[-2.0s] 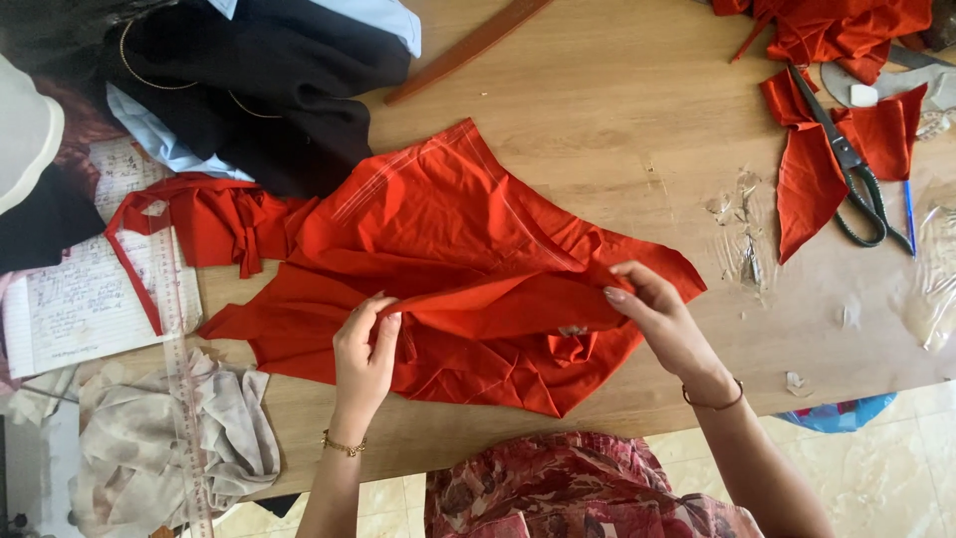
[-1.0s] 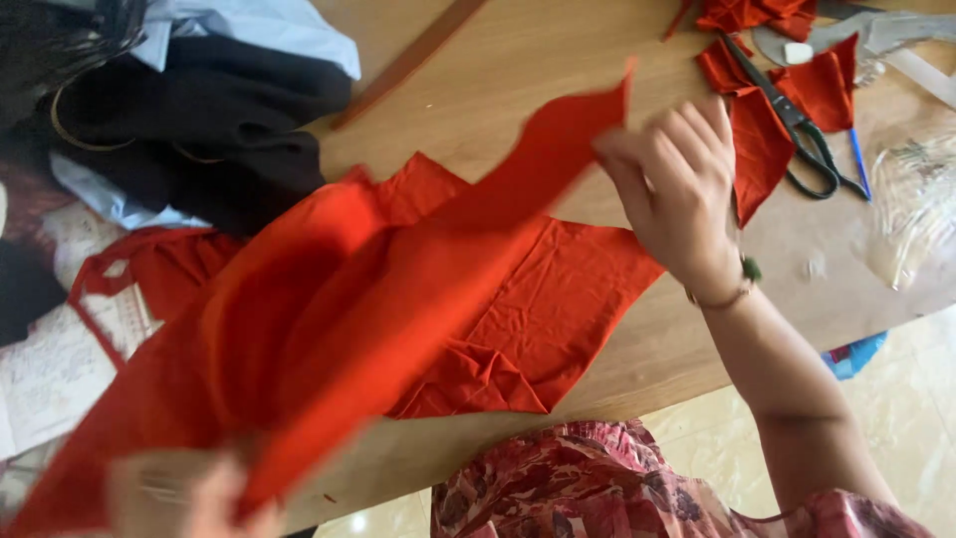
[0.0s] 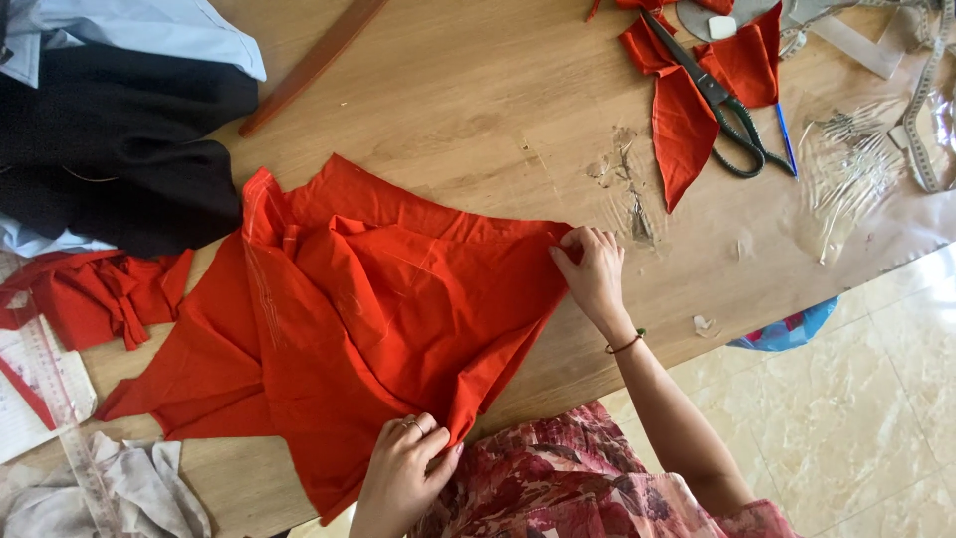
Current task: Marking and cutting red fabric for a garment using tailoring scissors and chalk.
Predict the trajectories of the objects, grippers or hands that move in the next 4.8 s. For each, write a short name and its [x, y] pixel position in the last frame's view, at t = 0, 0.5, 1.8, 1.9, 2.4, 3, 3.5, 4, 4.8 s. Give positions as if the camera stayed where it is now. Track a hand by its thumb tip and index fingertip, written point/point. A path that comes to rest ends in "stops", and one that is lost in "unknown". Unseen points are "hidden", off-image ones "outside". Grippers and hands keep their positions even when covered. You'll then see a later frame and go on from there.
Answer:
large red fabric piece: [388, 329] [388, 324] [388, 312] stops
left hand: [457, 446]/[451, 442] [484, 339]/[473, 329] [561, 284]/[559, 271] [560, 285]/[559, 274] [556, 299]/[555, 269] [558, 270]/[551, 258] [559, 267]/[567, 234] [562, 269]/[558, 232] [564, 278]/[567, 256]
right hand: [555, 251]/[569, 245] [570, 247]/[582, 234] [578, 259]/[582, 242] [578, 257]/[582, 239] [572, 241]/[577, 232] [597, 286]/[600, 257] [574, 297]/[579, 266] [577, 297]/[585, 266] [584, 288]/[592, 252]

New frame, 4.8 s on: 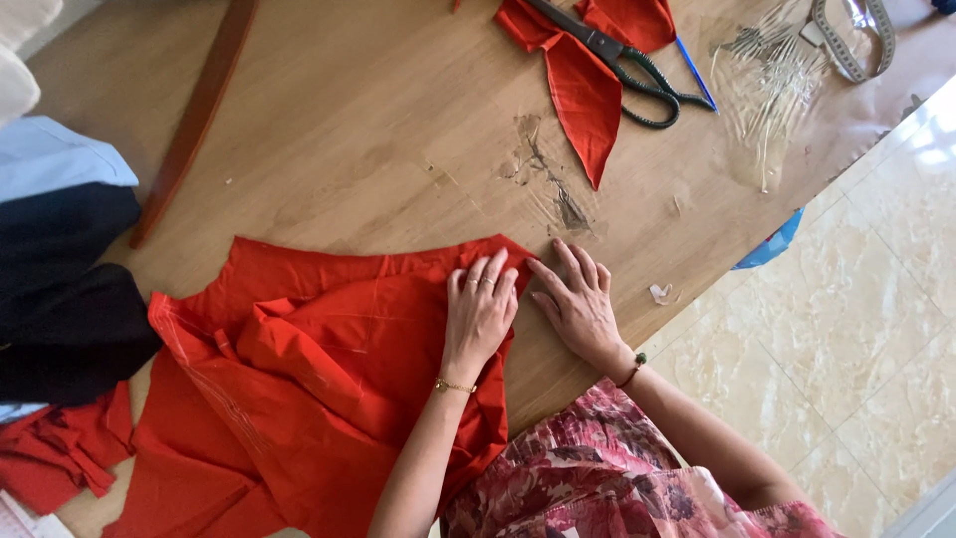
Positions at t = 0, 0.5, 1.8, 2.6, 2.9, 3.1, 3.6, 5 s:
large red fabric piece: [336, 383] [338, 387] [354, 402] [335, 427] [329, 418] [326, 414] stops
black tailoring scissors: [608, 49] [608, 49] [623, 54] [610, 50] [638, 69] [659, 82] [641, 214] [592, 219]
left hand: [513, 289]/[510, 266] [523, 292]/[507, 249] [524, 267]/[513, 266] [420, 358]/[408, 363] [532, 250]/[487, 247] [508, 253]/[486, 243] [505, 251]/[484, 247] [497, 253]/[487, 246]
right hand: [535, 295]/[532, 258] [538, 293]/[542, 260] [616, 113]/[608, 82] [635, 98]/[639, 47] [655, 101]/[651, 55] [699, 122]/[649, 103] [678, 188]/[672, 216] [613, 219]/[573, 211]

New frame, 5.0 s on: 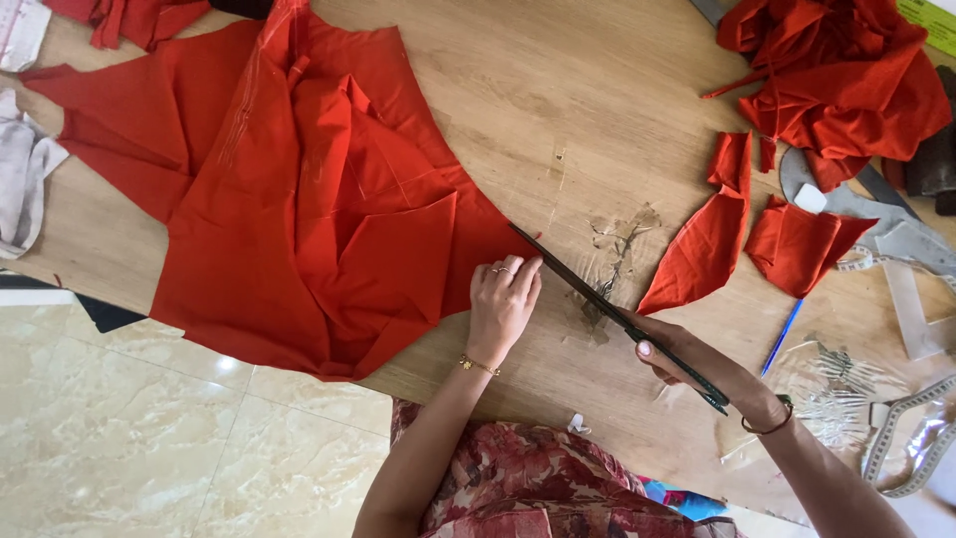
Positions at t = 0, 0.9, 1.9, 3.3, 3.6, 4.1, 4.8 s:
black tailoring scissors: [627, 326] [604, 314] [571, 303] [535, 279] [530, 275] [527, 275] [508, 272]
left hand: [537, 270]/[537, 258] [540, 272]/[541, 261] [532, 276]/[532, 266] [521, 281]/[520, 273] [517, 282]/[516, 272] [491, 251]/[488, 238] [431, 169]/[445, 139]
right hand: [634, 346]/[612, 312] [606, 337]/[594, 299] [573, 324]/[564, 292] [538, 296]/[537, 265] [529, 291]/[538, 258] [531, 292]/[534, 261] [508, 302]/[527, 270]

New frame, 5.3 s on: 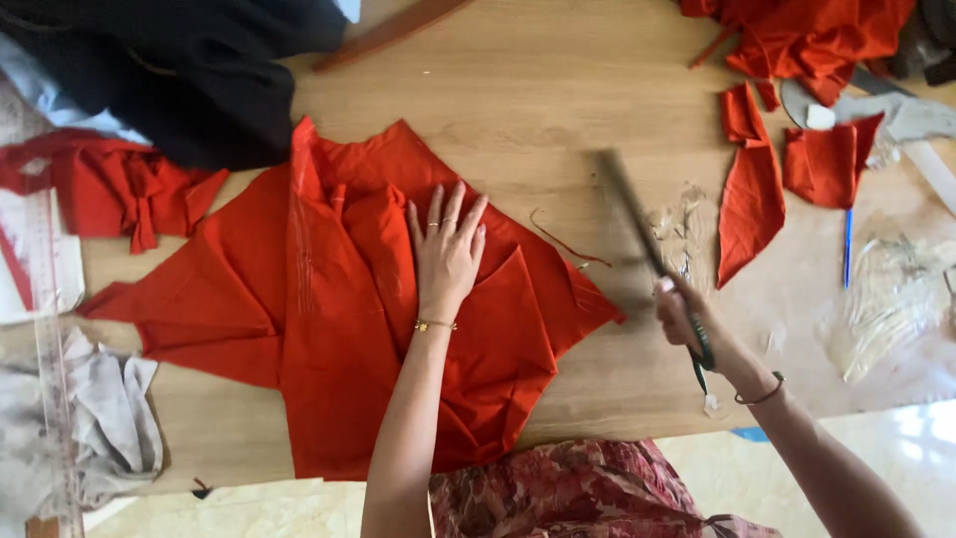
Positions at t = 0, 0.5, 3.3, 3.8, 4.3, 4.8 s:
black tailoring scissors: [660, 272] [719, 355] outside stops
thin red fabric trimming: [568, 248] [605, 254] [874, 260] stops
left hand: [484, 226]/[485, 196] [589, 264]/[580, 244] unknown
right hand: [661, 298]/[657, 292] [711, 386]/[711, 356] unknown

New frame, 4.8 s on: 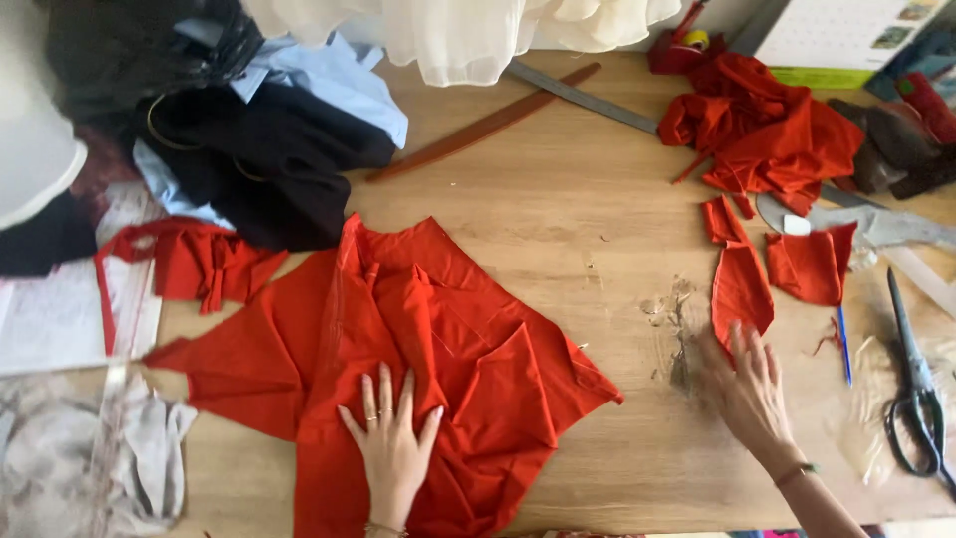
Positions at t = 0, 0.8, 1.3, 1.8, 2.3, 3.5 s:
large red fabric piece: [418, 374] [418, 374] [401, 358] [406, 353] [441, 347] [466, 358]
left hand: [438, 410]/[407, 374] [426, 389]/[399, 352] [318, 385]/[287, 370] [453, 431]/[443, 420] [435, 294]/[445, 280] [422, 271]/[410, 273]
right hand: [709, 404]/[674, 376] [478, 385]/[481, 354] [564, 345]/[562, 342] [511, 396]/[514, 357] [523, 380]/[530, 355] [569, 334]/[571, 302]

